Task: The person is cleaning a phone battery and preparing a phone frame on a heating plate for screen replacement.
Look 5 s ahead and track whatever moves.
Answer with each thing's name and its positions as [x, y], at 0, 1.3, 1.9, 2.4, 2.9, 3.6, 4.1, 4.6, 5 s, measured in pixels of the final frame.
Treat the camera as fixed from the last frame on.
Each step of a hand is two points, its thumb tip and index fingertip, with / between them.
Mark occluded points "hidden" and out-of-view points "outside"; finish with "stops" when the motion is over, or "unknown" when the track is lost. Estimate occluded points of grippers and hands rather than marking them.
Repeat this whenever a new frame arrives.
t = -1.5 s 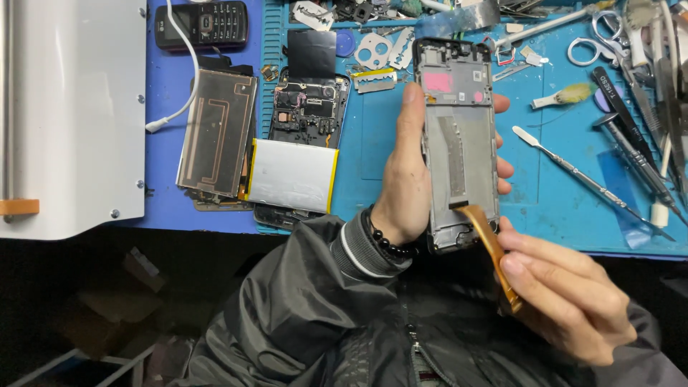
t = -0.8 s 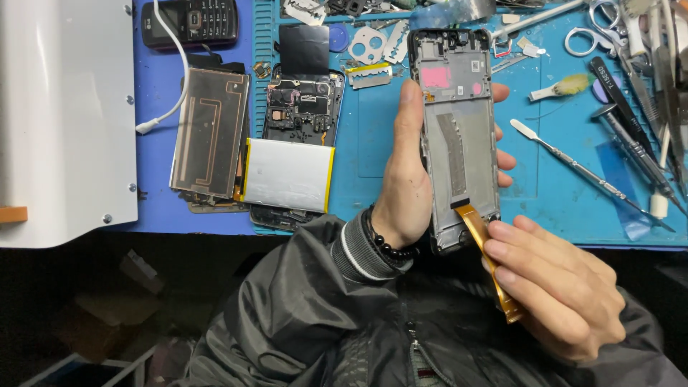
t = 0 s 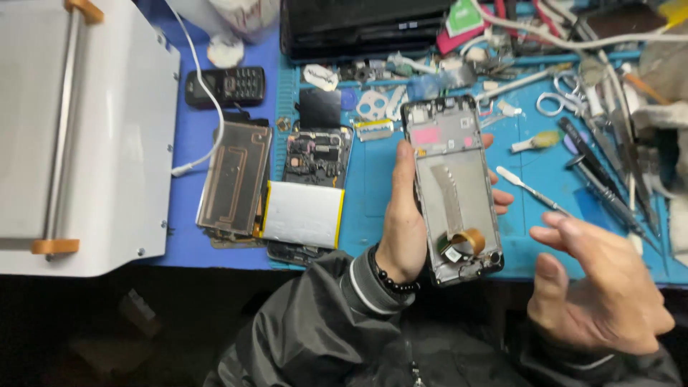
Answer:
phone frame with orange flex cable: [453, 189] [249, 162] outside outside [0, 102] [9, 97] outside outside outside
left hand: [396, 143]/[488, 135] [265, 256]/[173, 108] outside [11, 144]/outside [14, 110]/outside [35, 110]/outside [20, 109]/outside [23, 111]/outside outside
right hand: [546, 243]/[573, 220] [420, 222]/[409, 179] [470, 174]/[469, 160] [485, 168]/[476, 162] [459, 187]/[455, 180] [458, 191]/[451, 181] [457, 187]/[452, 179] [454, 189]/[450, 180] [462, 182]/[460, 173]

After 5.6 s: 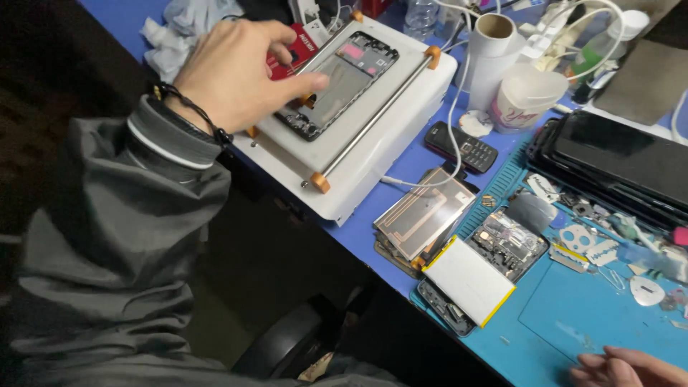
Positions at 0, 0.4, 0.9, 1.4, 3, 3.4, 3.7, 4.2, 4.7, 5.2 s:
left hand: [318, 78]/[288, 39] [354, 106]/[317, 62] [351, 107]/[308, 67] [350, 106]/[311, 65] [351, 108]/[316, 56] [352, 111]/[323, 61] [355, 118]/[323, 63] stops
right hand: [624, 362]/[608, 351] [600, 373]/[598, 364] [599, 372]/[598, 361] [605, 370]/[603, 360] unknown

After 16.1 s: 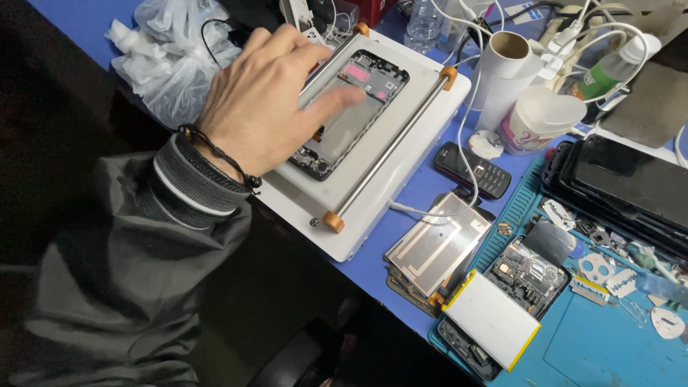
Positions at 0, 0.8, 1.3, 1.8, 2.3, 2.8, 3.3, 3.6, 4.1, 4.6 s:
razor blade with yellow edge: [589, 289] [589, 289] [589, 289] [589, 289] [589, 289] [589, 289] [589, 289] [589, 289] [614, 293] [645, 297]
left hand: [360, 100]/[323, 60] [366, 179]/[381, 78] [379, 189]/[395, 94] [372, 193]/[391, 96] [372, 195]/[390, 97] [370, 172]/[396, 90] [326, 331]/[343, 305] outside outside outside

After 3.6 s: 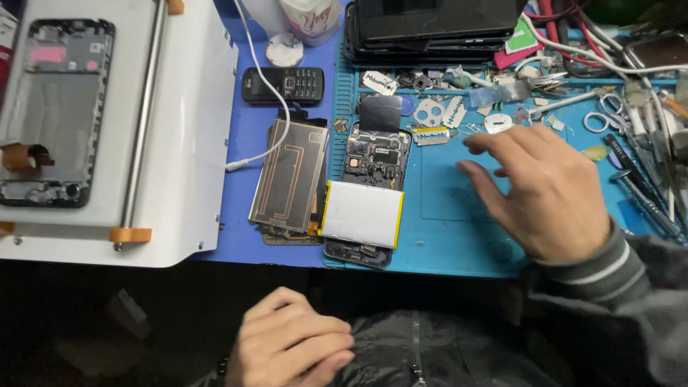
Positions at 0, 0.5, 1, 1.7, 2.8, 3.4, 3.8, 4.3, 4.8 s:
razor blade with yellow edge: [431, 135] [444, 124] [460, 110] hidden hidden [481, 198] [495, 190] [477, 199] [482, 200]
left hand: [350, 350]/[343, 343] [363, 344]/[357, 341] [374, 329]/[370, 328] [454, 259]/[460, 257] [465, 253]/[474, 251] [138, 218]/[82, 163] [35, 166]/outside [129, 150]/[68, 10] [135, 146]/[81, 20]
right hand: [466, 164]/[470, 140] [428, 134]/[440, 129] [480, 118]/[479, 107] [473, 274]/[473, 262] [477, 266]/[482, 251] [496, 211]/[499, 190] [510, 200]/[497, 185] [489, 210]/[489, 197] [495, 208]/[495, 196]

